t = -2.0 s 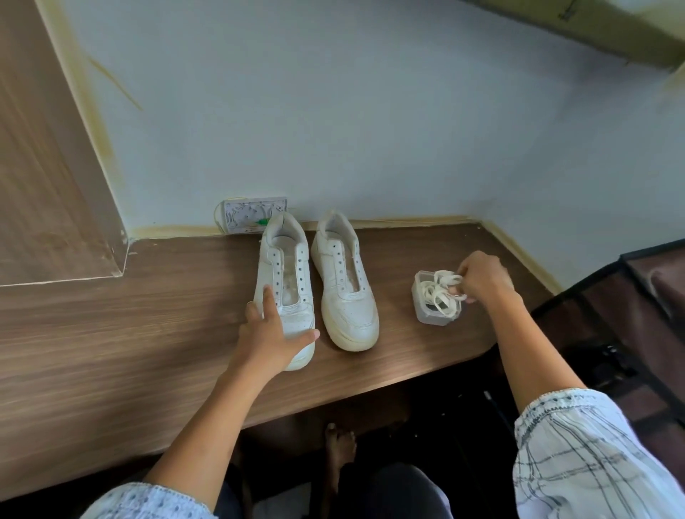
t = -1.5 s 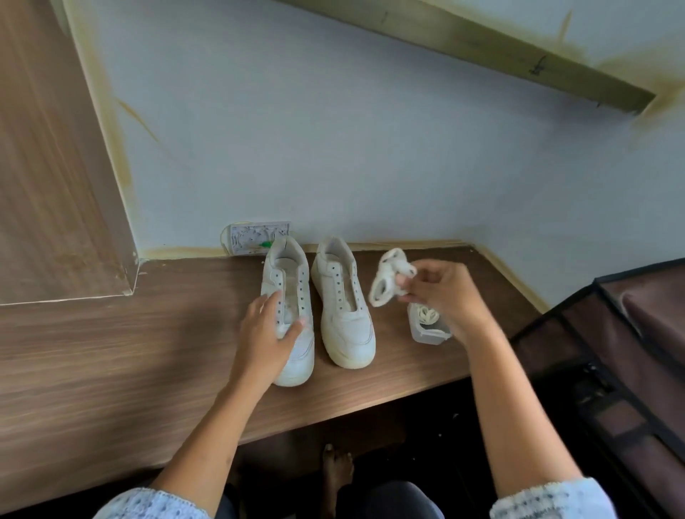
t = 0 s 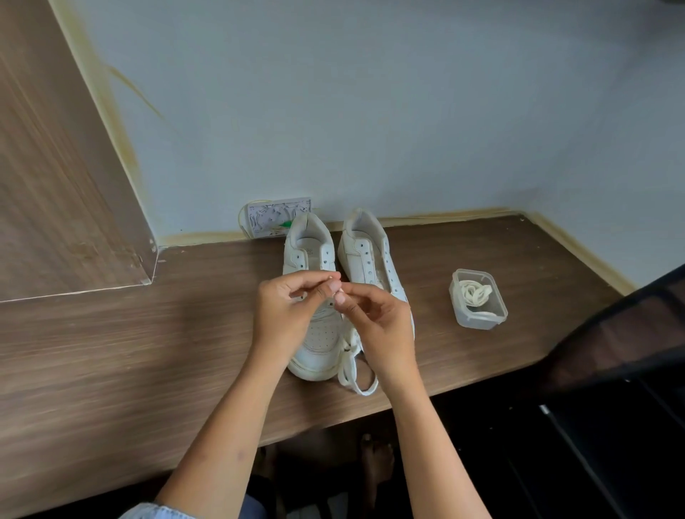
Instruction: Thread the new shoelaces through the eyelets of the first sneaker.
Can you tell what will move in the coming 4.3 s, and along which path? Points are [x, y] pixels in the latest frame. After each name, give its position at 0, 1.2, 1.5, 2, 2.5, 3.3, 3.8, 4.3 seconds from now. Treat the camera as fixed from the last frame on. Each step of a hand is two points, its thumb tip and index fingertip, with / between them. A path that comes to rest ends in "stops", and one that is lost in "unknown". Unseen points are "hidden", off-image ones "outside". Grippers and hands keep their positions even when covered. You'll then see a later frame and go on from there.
white shoelace: [352, 358] [349, 381] [345, 376] [311, 296] [346, 381] [344, 381] [342, 318] [352, 328]
white sneaker: [316, 305] [316, 293] [315, 290] [313, 298] [311, 299] [311, 297] [314, 296] [309, 295]
left hand: [339, 281]/[338, 272] [316, 306]/[324, 305] [310, 310]/[314, 300] [286, 290]/[295, 281] [305, 318]/[317, 285] [297, 315]/[303, 301] [305, 313]/[303, 314] [254, 287]/[254, 295]
right hand: [341, 296]/[338, 286] [347, 307]/[336, 311] [315, 310]/[344, 270] [319, 312]/[333, 277] [324, 298]/[308, 281] [314, 304]/[303, 301] [318, 373]/[319, 321] [310, 364]/[307, 337]

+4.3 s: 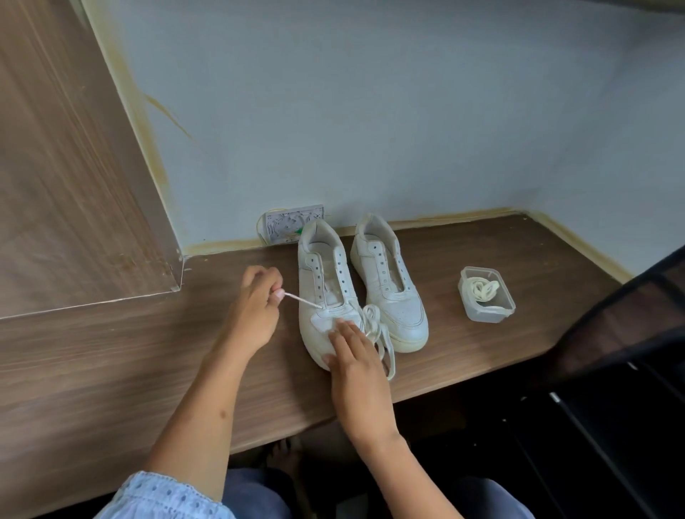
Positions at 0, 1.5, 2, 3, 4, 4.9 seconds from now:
white shoelace: [370, 323] [352, 303] [329, 319] [345, 339] [388, 295] [345, 308]
white sneaker: [329, 294] [301, 286] [305, 305] [305, 305] [305, 305] [297, 301]
left hand: [279, 289]/[279, 296] [316, 305]/[311, 313] [284, 307]/[279, 313] [292, 313]/[288, 315] [295, 311]/[289, 315] [214, 310]/[212, 306]
right hand: [333, 359]/[329, 333] [330, 349]/[325, 319] [333, 328]/[338, 319] [370, 297]/[363, 302] [443, 256]/[448, 238] [307, 339]/[322, 316]

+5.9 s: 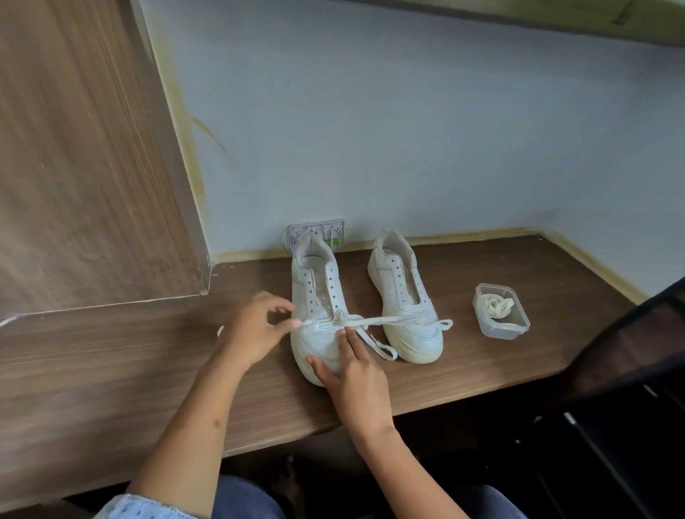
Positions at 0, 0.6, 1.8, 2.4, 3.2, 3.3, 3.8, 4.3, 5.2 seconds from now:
white shoelace: [359, 322] [338, 321] [326, 319] [356, 307] [363, 321] [365, 323] [368, 335] [373, 275] [405, 138]
left hand: [301, 322]/[297, 311] [232, 309]/[229, 308] [314, 318]/[307, 335] [298, 275]/[304, 304] [289, 192]/[308, 238] [288, 192]/[308, 237] [324, 246]/[349, 275] [308, 259]/[329, 264] outside
right hand: [312, 356]/[340, 340] [308, 356]/[336, 336] [341, 321]/[344, 306] [366, 289]/[366, 316] [426, 281]/[392, 283] [421, 282]/[395, 290] [406, 291]/[394, 320] [467, 263]/[476, 312] outside

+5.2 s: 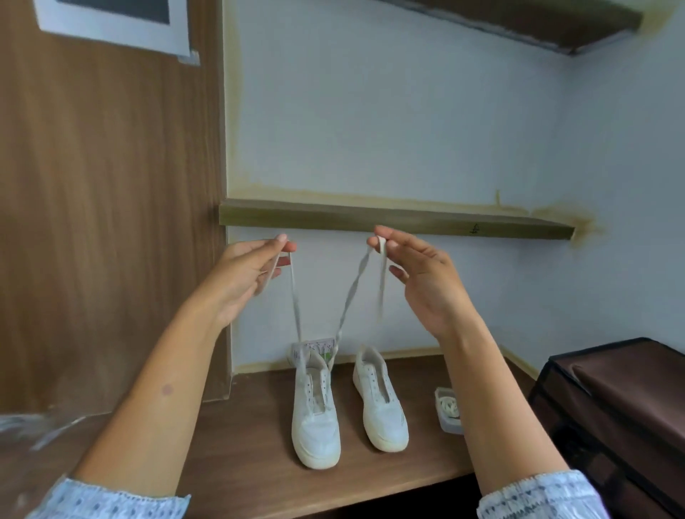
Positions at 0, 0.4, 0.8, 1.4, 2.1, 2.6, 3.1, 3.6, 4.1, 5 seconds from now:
white shoelace: [342, 317] [359, 291] [355, 283] [338, 438] [338, 464] [335, 416] [331, 418] [326, 415] [336, 404] [359, 242]
left hand: [286, 238]/[298, 249] [309, 197]/[323, 186] [306, 199]/[319, 177] [298, 348]/[306, 347] [306, 412]/[307, 416] [281, 407]/[274, 403] [278, 406]/[286, 399] [285, 412]/[298, 399] [301, 281]/[302, 266] [336, 104]/[335, 102]
right hand: [386, 248]/[375, 233] [366, 197]/[362, 190] [370, 184]/[364, 199] [381, 360]/[369, 354] [324, 424]/[335, 429] [359, 410]/[357, 431] [353, 460]/[343, 459] [355, 451]/[345, 447] [363, 275]/[360, 274] [374, 121]/[372, 119]

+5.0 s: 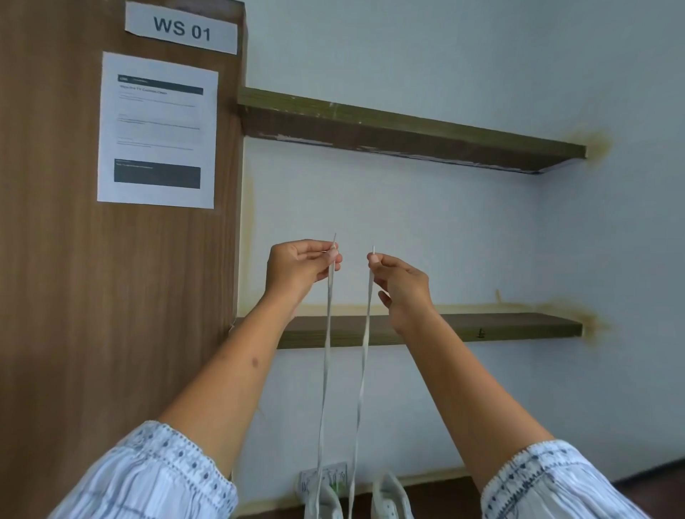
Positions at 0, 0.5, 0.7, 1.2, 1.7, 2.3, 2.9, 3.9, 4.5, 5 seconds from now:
white shoelace: [363, 375] [371, 407] [412, 471] outside outside outside outside outside outside outside
white sneaker: [323, 504] [323, 504] [323, 504] [323, 504] [323, 504] [312, 515] outside outside stops
left hand: [334, 252]/[333, 248] [331, 286]/[330, 289] [314, 374]/[316, 371] outside outside outside outside outside outside outside
right hand: [368, 261]/[366, 259] [374, 295]/[371, 295] [408, 396]/[403, 402] [375, 513]/[369, 517] outside outside outside outside outside outside

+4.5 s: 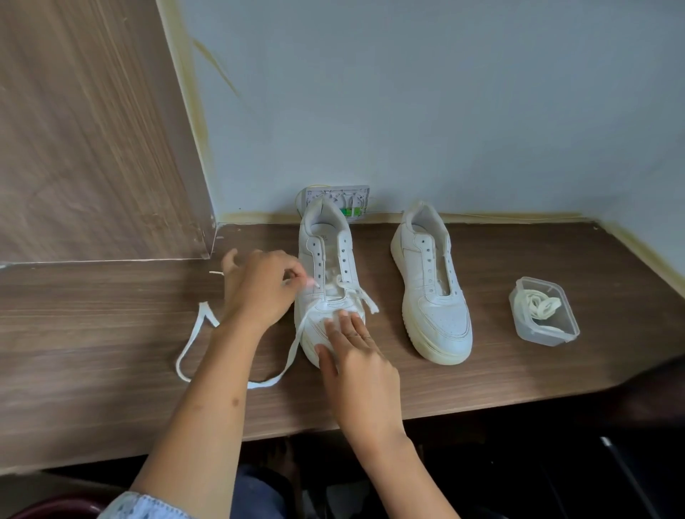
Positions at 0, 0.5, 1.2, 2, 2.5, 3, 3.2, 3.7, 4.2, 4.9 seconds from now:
white shoelace: [304, 319] [301, 320] [297, 322] [294, 341] [296, 332] [225, 324] [228, 322] [233, 320] [235, 319] [301, 308]
left hand: [314, 270]/[306, 277] [319, 284]/[310, 275] [281, 306]/[288, 313] [326, 309]/[328, 302] [298, 292]/[305, 292] [344, 281]/[349, 273] [333, 269]/[338, 255] [326, 287]/[330, 285] [340, 281]/[340, 275] [314, 261]/[330, 260]
right hand: [317, 360]/[326, 330] [322, 343]/[324, 317] [317, 339]/[320, 311] [329, 315]/[334, 277] [351, 304]/[343, 297] [353, 273]/[364, 258] [368, 278]/[363, 270] [359, 288]/[354, 281] [357, 288]/[353, 282] [411, 275]/[408, 271]

